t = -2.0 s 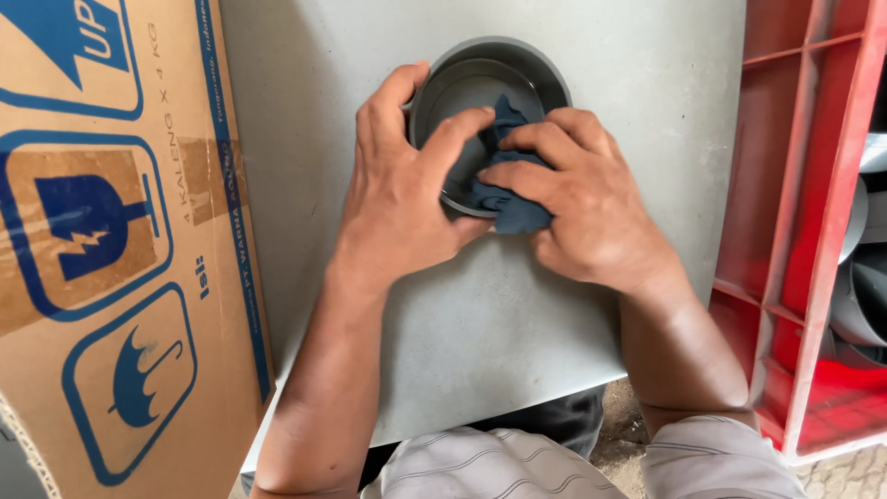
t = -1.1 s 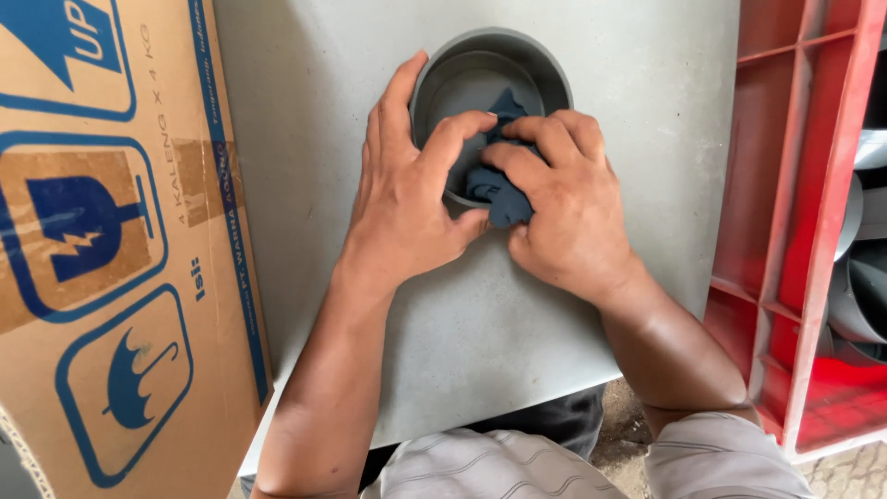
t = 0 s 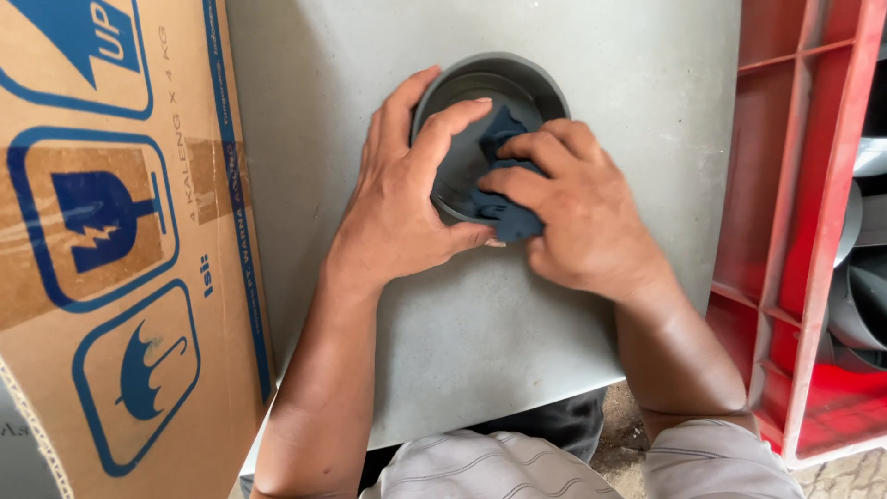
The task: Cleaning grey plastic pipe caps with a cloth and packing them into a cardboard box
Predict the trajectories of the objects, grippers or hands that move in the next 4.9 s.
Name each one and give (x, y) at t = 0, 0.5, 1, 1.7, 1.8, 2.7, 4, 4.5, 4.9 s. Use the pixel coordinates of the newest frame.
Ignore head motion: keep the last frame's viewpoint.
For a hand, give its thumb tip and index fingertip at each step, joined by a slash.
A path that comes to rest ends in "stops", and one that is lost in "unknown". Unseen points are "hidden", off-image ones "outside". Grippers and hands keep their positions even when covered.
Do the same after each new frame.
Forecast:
grey plastic pipe cap: (491, 136) (491, 144) (487, 141) (500, 158) (507, 164) (513, 154) (490, 197) (464, 220) (482, 198)
dark blue cloth: (509, 177) (512, 178) (544, 194) (478, 162) (487, 168) (487, 174) (489, 175) (468, 210) (487, 183)
left hand: (501, 238)/(483, 107) (516, 255)/(471, 91) (497, 248)/(456, 79) (497, 250)/(476, 88) (495, 261)/(487, 100) (504, 245)/(472, 97) (430, 145)/(461, 126) (441, 146)/(469, 113) (422, 151)/(449, 123)
right hand: (526, 220)/(486, 183) (522, 208)/(498, 188) (571, 222)/(590, 150) (482, 225)/(465, 190) (478, 207)/(474, 154) (498, 210)/(488, 197) (473, 216)/(487, 180) (471, 242)/(430, 229) (481, 216)/(474, 175)

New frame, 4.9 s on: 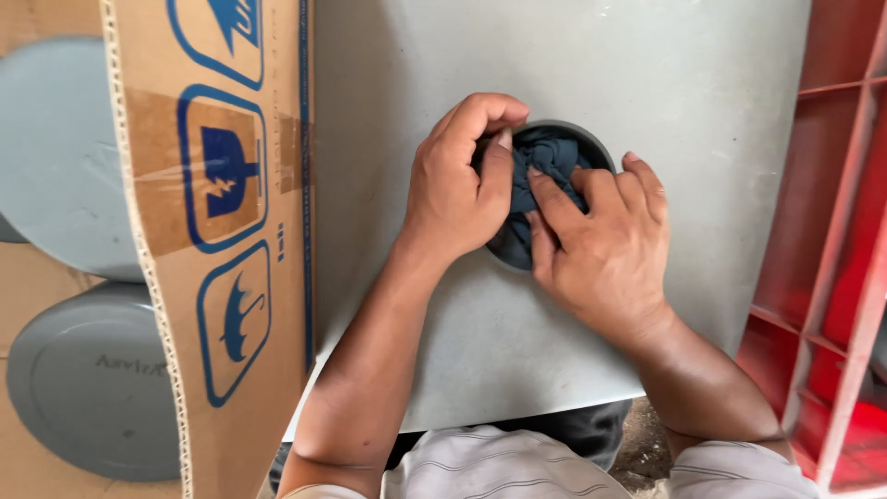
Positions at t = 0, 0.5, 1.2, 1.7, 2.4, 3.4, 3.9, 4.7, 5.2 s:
grey plastic pipe cap: (543, 195) (540, 198) (538, 200) (536, 207) (542, 199) (552, 184) (545, 191) (553, 195) (564, 188)
dark blue cloth: (545, 183) (540, 187) (537, 190) (537, 200) (541, 195) (553, 178) (547, 184) (560, 186) (564, 179)
left hand: (490, 146)/(521, 122) (506, 133)/(531, 120) (514, 132)/(538, 115) (513, 143)/(547, 105) (513, 132)/(539, 113) (509, 128)/(522, 114) (507, 122)/(519, 119) (525, 141)/(543, 113) (517, 134)/(545, 120)
right hand: (535, 214)/(533, 174) (495, 238)/(513, 176) (497, 246)/(518, 177) (487, 274)/(491, 193) (477, 281)/(510, 174) (489, 250)/(559, 161) (488, 265)/(551, 167) (492, 259)/(563, 161) (486, 260)/(581, 163)

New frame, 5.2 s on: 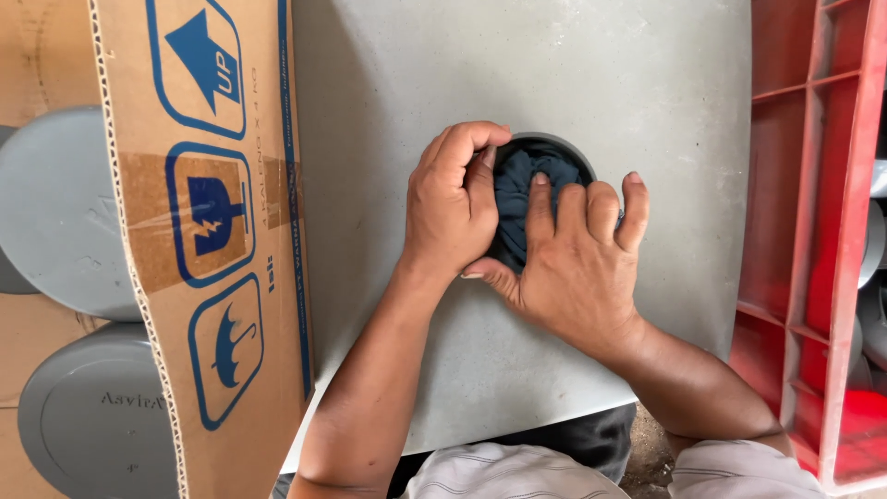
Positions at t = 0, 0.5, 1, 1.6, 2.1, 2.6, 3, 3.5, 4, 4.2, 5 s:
grey plastic pipe cap: (529, 202) (512, 215) (509, 232) (530, 209) (515, 221) (525, 208) (525, 212) (518, 225) (527, 221) (521, 222) (512, 227)
dark blue cloth: (529, 194) (518, 208) (510, 224) (536, 204) (518, 214) (531, 206) (529, 207) (521, 221) (529, 217) (523, 218) (515, 220)
left hand: (480, 157)/(503, 142) (487, 158)/(510, 129) (491, 165)/(512, 124) (495, 153)/(526, 128) (487, 157)/(512, 126) (511, 168)/(524, 116) (491, 150)/(509, 120) (493, 157)/(517, 117) (511, 163)/(521, 137) (496, 157)/(516, 124) (490, 158)/(515, 145)
right hand: (463, 276)/(546, 177) (465, 300)/(495, 186) (468, 335)/(472, 222) (473, 301)/(504, 192) (470, 315)/(486, 209) (468, 312)/(494, 194) (464, 288)/(533, 185) (461, 323)/(477, 217) (462, 305)/(522, 182) (461, 329)/(483, 204) (452, 316)/(500, 195)

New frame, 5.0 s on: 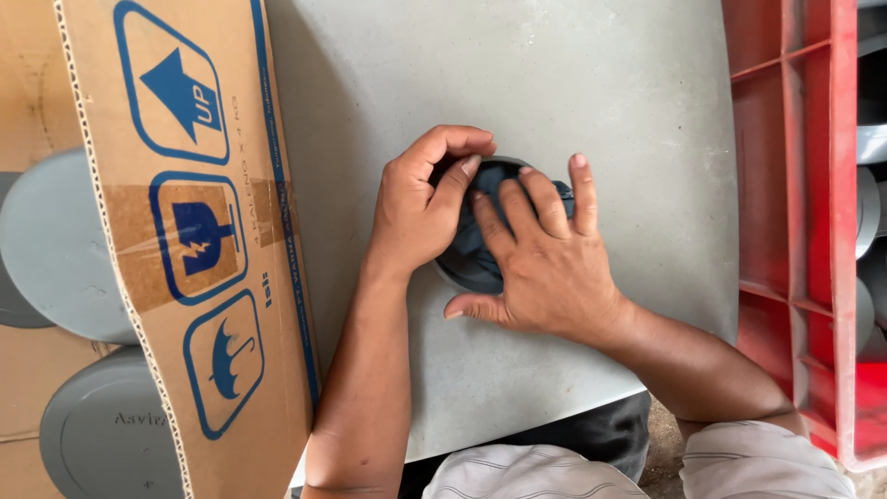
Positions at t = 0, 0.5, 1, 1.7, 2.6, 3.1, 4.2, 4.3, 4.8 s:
grey plastic pipe cap: (493, 225) (489, 223) (499, 205) (494, 211) (514, 208) (484, 181) (466, 181) (466, 199) (473, 198)
dark blue cloth: (496, 218) (490, 220) (499, 206) (498, 204) (517, 202) (494, 197) (525, 156) (518, 163) (520, 165)
left hand: (467, 159)/(489, 144) (463, 161)/(478, 143) (450, 149)/(469, 144) (467, 158)/(475, 137) (471, 163)/(480, 133) (421, 142)/(423, 127) (412, 142)/(411, 127) (434, 156)/(421, 137) (432, 149)/(434, 125)
right hand: (441, 316)/(481, 194) (450, 343)/(454, 232) (455, 294)/(510, 203) (458, 261)/(490, 183) (453, 291)/(477, 190) (469, 249)/(513, 234) (504, 179)/(532, 133) (503, 188)/(519, 143) (503, 190)/(506, 168)

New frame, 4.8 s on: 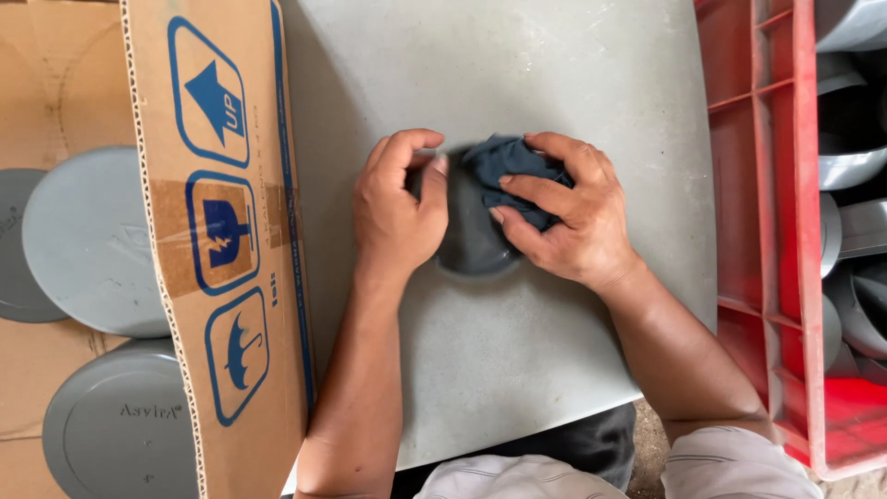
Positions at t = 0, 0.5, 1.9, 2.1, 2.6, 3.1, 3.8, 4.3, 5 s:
grey plastic pipe cap: (474, 209) (467, 191) (470, 218) (470, 218) (471, 216) (476, 218) (478, 218) (471, 193) (476, 219)
left hand: (437, 162)/(440, 140) (411, 153)/(426, 135) (449, 167)/(443, 130) (442, 164)/(451, 132) (446, 164)/(449, 142) (454, 164)/(456, 146) (450, 162)/(455, 145) (432, 157)/(427, 141) (442, 167)/(439, 148)
right hand: (502, 202)/(506, 182) (506, 194)/(509, 164) (500, 205)/(502, 173) (502, 201)/(505, 172) (508, 198)/(513, 166) (514, 202)/(519, 167) (512, 202)/(519, 164) (516, 199)/(529, 159) (509, 205)/(513, 167)

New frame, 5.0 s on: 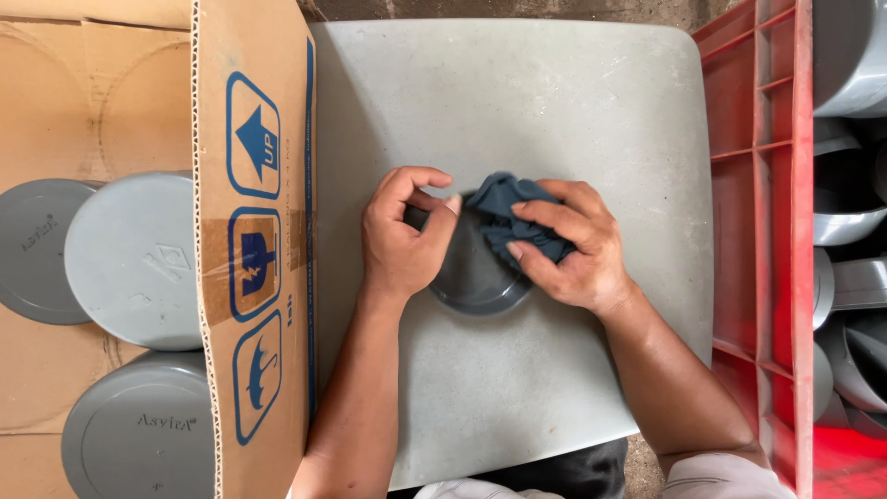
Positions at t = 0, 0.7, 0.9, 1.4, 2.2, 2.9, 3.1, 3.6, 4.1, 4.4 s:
grey plastic pipe cap: (480, 252) (477, 253) (477, 246) (477, 248) (476, 240) (482, 228) (481, 226) (484, 233) (477, 257) (476, 235)
dark blue cloth: (518, 219) (514, 221) (514, 216) (516, 218) (518, 210) (524, 201) (530, 205) (528, 212) (517, 228) (525, 216)
left hand: (449, 201)/(448, 184) (460, 207)/(457, 185) (448, 192)/(461, 180) (451, 196)/(459, 171) (442, 187)/(460, 167) (434, 183)/(452, 166) (435, 180)/(452, 162) (440, 183)/(457, 163) (468, 204)/(473, 164) (448, 186)/(460, 153)
right hand: (511, 240)/(517, 206) (506, 246)/(509, 210) (507, 238)/(513, 200) (509, 240)/(515, 203) (513, 235)/(520, 197) (515, 226)/(527, 191) (518, 228)/(528, 196) (516, 232)/(525, 203) (507, 249)/(513, 218) (512, 236)/(524, 204)

